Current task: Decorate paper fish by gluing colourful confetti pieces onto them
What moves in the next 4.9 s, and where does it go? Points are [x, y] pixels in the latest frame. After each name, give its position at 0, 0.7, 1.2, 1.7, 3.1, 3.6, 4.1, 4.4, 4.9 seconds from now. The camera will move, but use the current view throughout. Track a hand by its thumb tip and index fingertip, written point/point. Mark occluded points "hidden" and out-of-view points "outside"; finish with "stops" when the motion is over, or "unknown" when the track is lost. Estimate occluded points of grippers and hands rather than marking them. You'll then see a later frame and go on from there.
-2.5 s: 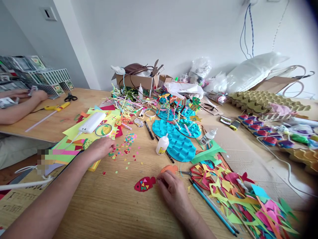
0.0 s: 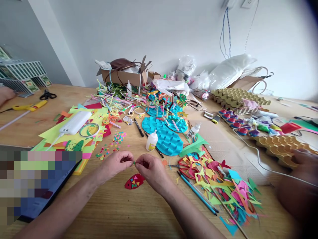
small green confetti piece: [134, 163] [137, 164] [138, 167] [137, 169] hidden hidden hidden hidden hidden
left hand: [132, 163]/[132, 165] [135, 165]/[135, 168] [135, 168]/[133, 172] [135, 170]/[134, 174] [127, 182]/[130, 188] stops
right hand: [138, 165]/[136, 168] [139, 165]/[138, 169] [141, 167]/[139, 170] [141, 170]/[139, 173] [138, 178]/[137, 181] [138, 178]/[138, 180] [139, 178]/[139, 179] [143, 178]/[140, 181] [141, 181]/[139, 185]

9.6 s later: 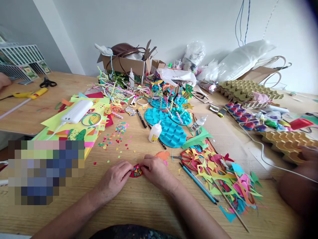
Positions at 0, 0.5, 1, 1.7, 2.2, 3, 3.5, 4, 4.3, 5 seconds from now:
left hand: [129, 170]/[132, 175] [129, 169]/[132, 175] [129, 169]/[132, 175] [130, 169]/[133, 175] [129, 170]/[133, 175] [121, 155]/[125, 157] [121, 134]/[123, 135] [116, 127]/[119, 128] [116, 132]/[118, 133] [119, 132]/[119, 134]
right hand: [143, 167]/[140, 171] [143, 169]/[140, 173] [142, 169]/[139, 173] [143, 168]/[138, 171] [143, 169]/[140, 173] [147, 166]/[142, 165] [157, 157]/[153, 157] [156, 157]/[152, 158] stops

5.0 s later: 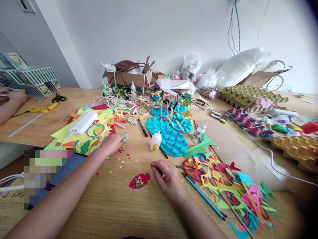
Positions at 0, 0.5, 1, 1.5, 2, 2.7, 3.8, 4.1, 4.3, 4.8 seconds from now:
small pink confetti piece: hidden hidden [119, 138] [135, 155] [147, 166] [148, 168] hidden hidden hidden hidden
left hand: [121, 142]/[121, 144] [121, 141]/[121, 144] [118, 139]/[118, 143] [136, 156]/[134, 159] [145, 166]/[145, 169] [146, 168]/[145, 172] [132, 181]/[133, 186] stops
right hand: [154, 167]/[151, 169] [154, 167]/[150, 169] [153, 168]/[149, 170] [149, 167]/[147, 168] [149, 167]/[148, 169] [150, 169]/[150, 172] [150, 178]/[147, 181] [149, 178]/[146, 180] stops

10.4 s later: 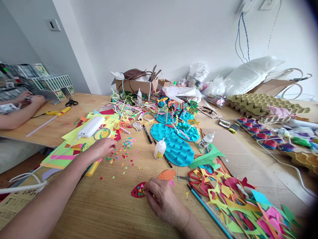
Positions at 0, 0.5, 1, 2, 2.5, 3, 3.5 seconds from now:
small teal confetti piece: hidden hidden hidden hidden hidden [130, 152] [142, 168]
left hand: [114, 149]/[115, 152] [107, 153]/[110, 156] [121, 146]/[122, 148] unknown
right hand: [148, 192]/[144, 195] [147, 192]/[144, 195] [147, 192]/[144, 194] [147, 190]/[144, 193] [147, 189]/[145, 194] [151, 181]/[148, 185] [146, 174]/[143, 172]

